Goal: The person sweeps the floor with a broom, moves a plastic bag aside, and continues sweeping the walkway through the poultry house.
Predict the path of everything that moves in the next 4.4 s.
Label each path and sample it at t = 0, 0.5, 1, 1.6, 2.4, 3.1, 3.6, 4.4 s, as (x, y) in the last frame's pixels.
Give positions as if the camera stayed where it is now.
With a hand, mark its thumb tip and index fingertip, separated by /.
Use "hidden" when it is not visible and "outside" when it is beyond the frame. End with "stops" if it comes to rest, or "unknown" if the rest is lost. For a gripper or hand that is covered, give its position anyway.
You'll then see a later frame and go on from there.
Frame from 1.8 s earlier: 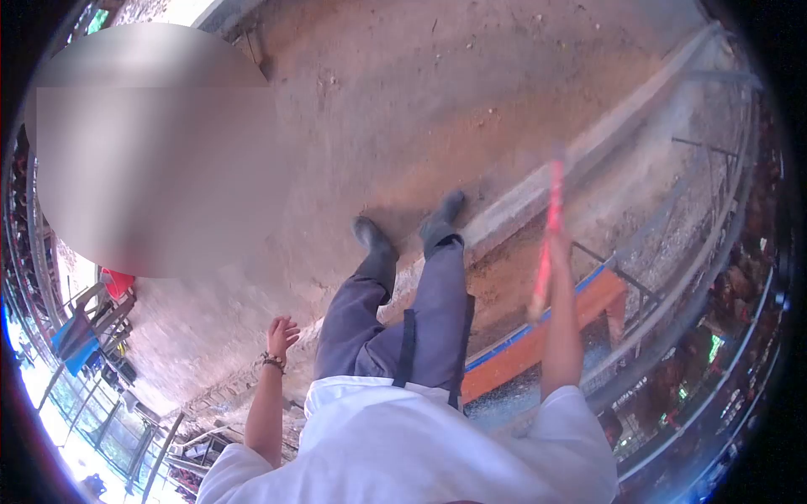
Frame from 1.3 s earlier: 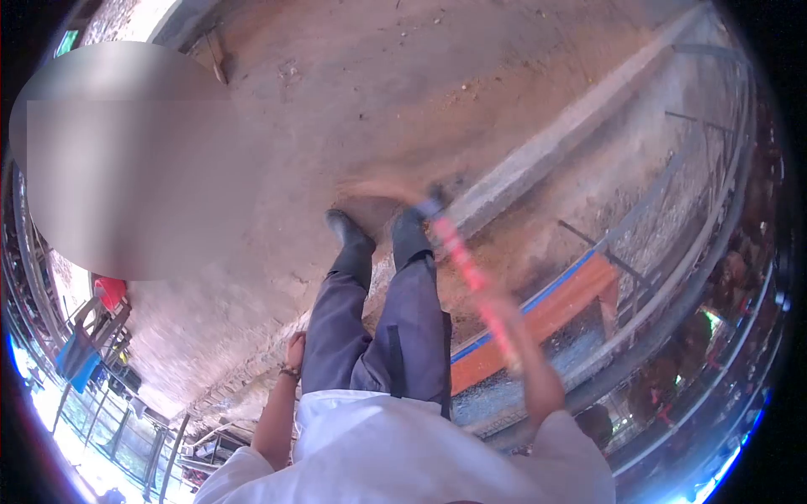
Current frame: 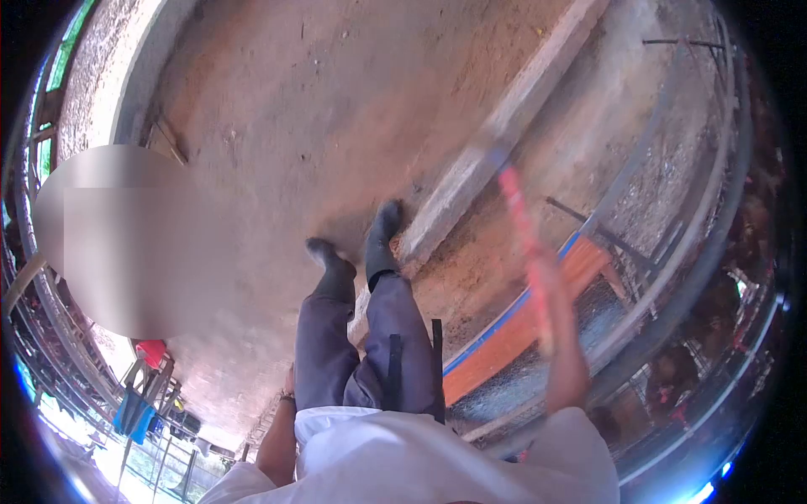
red-handled stick broom: (518, 212) (312, 247) (486, 89) (260, 212) (258, 153) (235, 116) (150, 151) (137, 122)
left hand: (307, 367)/(309, 362) (311, 366)/(311, 358) (297, 367)/(296, 358) (252, 348)/(260, 346) (238, 335)/(244, 334) (186, 301)/(192, 299) (170, 274)/(176, 275) (108, 201)/(115, 202)
right hand: (525, 254)/(523, 246) (358, 330)/(359, 299) (475, 113)/(474, 122) (277, 250)/(281, 241) (271, 187)/(274, 182) (239, 145)/(243, 142) (158, 194)/(164, 183) (136, 141)/(144, 143)

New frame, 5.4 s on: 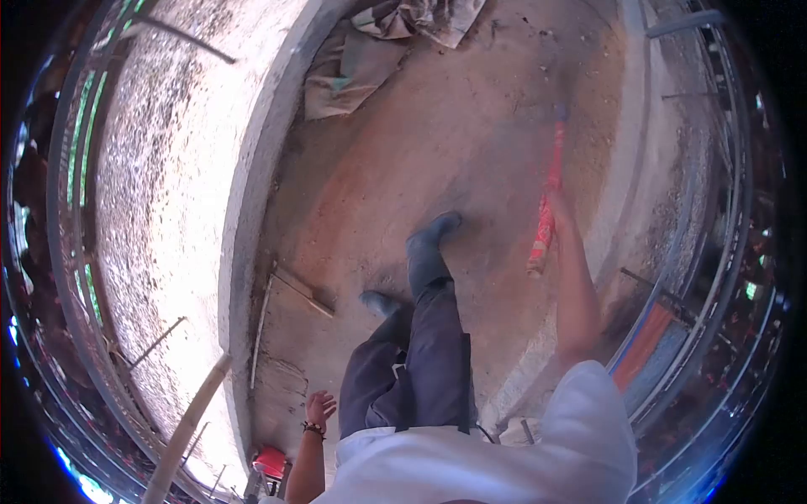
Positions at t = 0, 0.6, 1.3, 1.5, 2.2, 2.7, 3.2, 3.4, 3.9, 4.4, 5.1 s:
red-handled stick broom: (555, 166) (592, 90) (599, 67) (547, 66) (525, 71) (565, 55) outside (572, 60) (568, 5) (555, 189) (626, 196)
left hand: (322, 392)/(326, 391) (328, 338)/(330, 336) (261, 116)/(265, 122) (304, 36)/(305, 44) outside outside outside outside outside outside outside
right hand: (544, 193)/(539, 197) (586, 95)/(586, 91) (593, 93)/(590, 96) (574, 101)/(568, 103) (512, 49)/(510, 50) (539, 22)/(534, 33) outside (538, 5)/(533, 9) (538, 4)/(536, 10) (535, 146)/(533, 145) (617, 172)/(615, 169)

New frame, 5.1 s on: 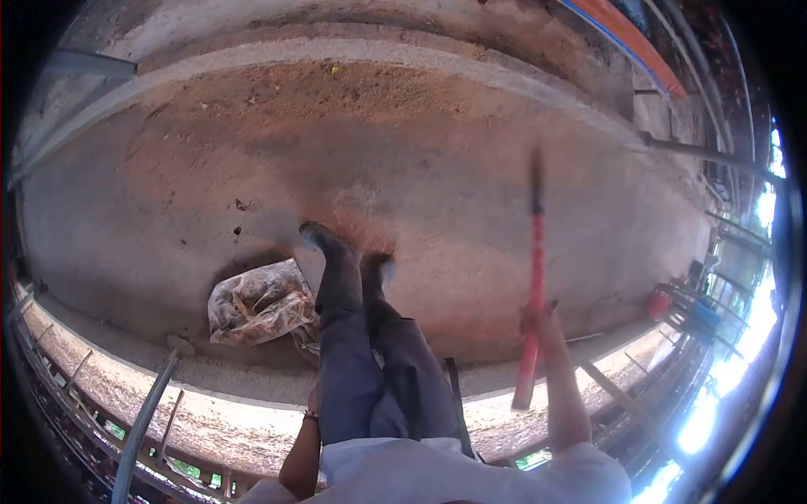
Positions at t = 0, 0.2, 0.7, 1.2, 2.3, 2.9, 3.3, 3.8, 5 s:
red-handled stick broom: (537, 255) (503, 207) (316, 255) (390, 148) (413, 184) (151, 231) (369, 184) (129, 200) (164, 137)
left hand: (326, 385)/(325, 379) (307, 377)/(308, 373) (266, 282)/(270, 283) (280, 346)/(283, 344) (268, 306)/(268, 300) (198, 302)/(205, 300) (210, 321)/(213, 317) (186, 305)/(195, 305) (153, 286)/(159, 285)
right hand: (531, 310)/(528, 310) (491, 237)/(491, 242) (426, 328)/(418, 301) (447, 202)/(448, 180) (515, 257)/(502, 235) (193, 288)/(198, 274) (354, 244)/(350, 247) (126, 259)/(146, 245) (163, 168)/(168, 160)

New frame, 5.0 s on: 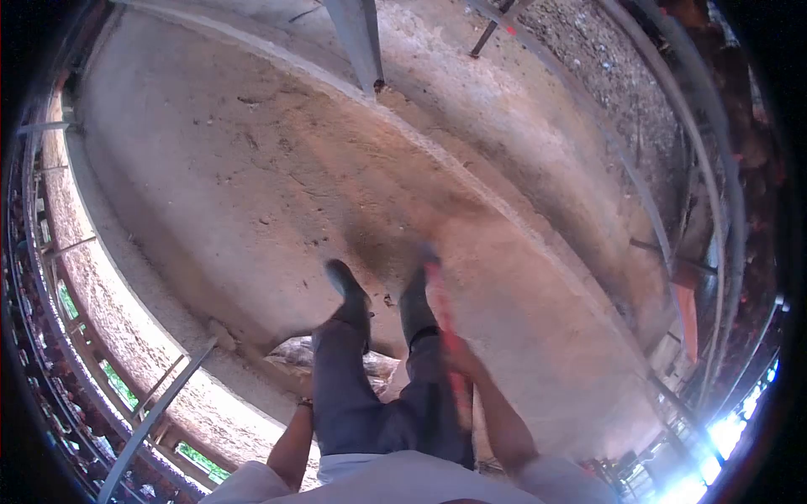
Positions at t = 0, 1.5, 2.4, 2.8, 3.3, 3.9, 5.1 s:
red-handled stick broom: (441, 302) (333, 347) (200, 350) (320, 437) (255, 418) (241, 438) (161, 379)
left hand: (324, 379)/(325, 376) (273, 376)/(274, 374) (240, 405)/(241, 395) (214, 374)/(220, 369) (204, 406)/(208, 404) (221, 433)/(222, 430) (185, 397)/(195, 396)
right hand: (445, 354)/(445, 340) (347, 404)/(348, 397) (234, 408)/(234, 398) (295, 451)/(296, 450) (252, 481)/(259, 475) (263, 490)/(264, 477) (181, 413)/(180, 403)

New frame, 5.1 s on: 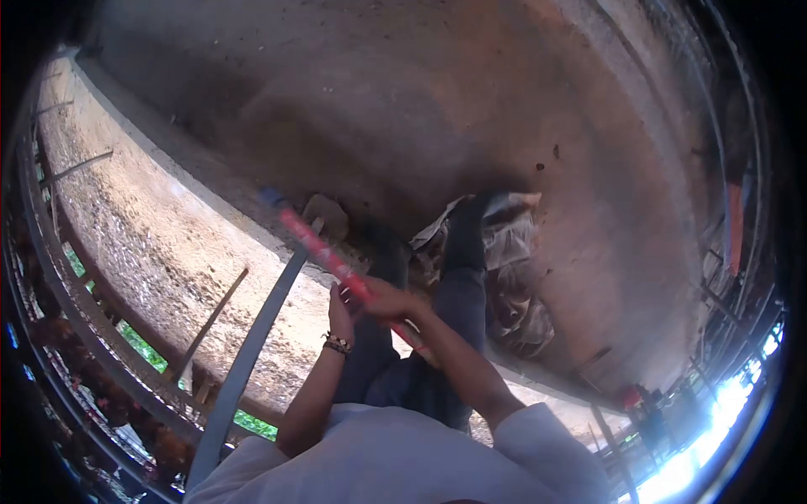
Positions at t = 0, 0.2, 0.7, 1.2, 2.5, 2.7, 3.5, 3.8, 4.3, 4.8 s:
red-handled stick broom: (306, 237) (398, 194) (359, 169) (598, 130) outside (593, 34) outside outside outside outside
left hand: (334, 285)/(350, 283) (329, 279)/(347, 276) (479, 238)/(494, 246) (572, 209)/(566, 220) (551, 38)/(557, 57) (558, 48)/(559, 62) outside outside outside outside
right hand: (363, 306)/(351, 286) (429, 309)/(431, 286) (415, 238)/(408, 223) (557, 172)/(560, 175) (499, 6)/(502, 10) (556, 38)/(558, 41) outside outside outside outside

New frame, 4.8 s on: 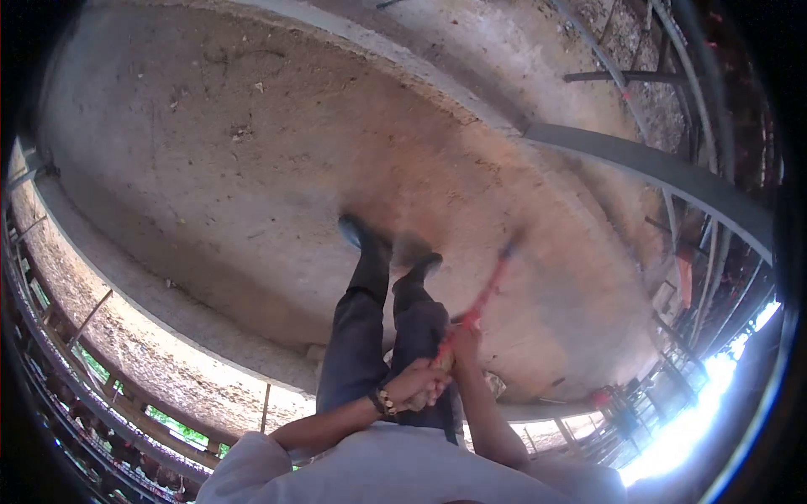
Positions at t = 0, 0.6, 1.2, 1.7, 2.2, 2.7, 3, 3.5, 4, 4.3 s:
red-handled stick broom: (489, 287) (424, 284) (399, 251) (226, 171) (284, 160) (245, 214) (347, 89) (375, 185) (343, 147) (306, 5)
left hand: (444, 380)/(446, 380) (357, 411)/(359, 396) (368, 402)/(363, 387) (312, 283)/(307, 276) (312, 275)/(311, 275) (449, 242)/(426, 242) (448, 31)/(448, 34) (507, 52)/(503, 60) (543, 54)/(508, 75) (457, 33)/(448, 35)
right hand: (448, 328)/(452, 328) (360, 348)/(367, 345) (347, 351)/(358, 340) (263, 253)/(265, 236) (298, 236)/(301, 224) (353, 265)/(333, 246) (407, 81)/(416, 81) (458, 138)/(445, 131) (470, 127)/(454, 118) (387, 36)/(388, 27)

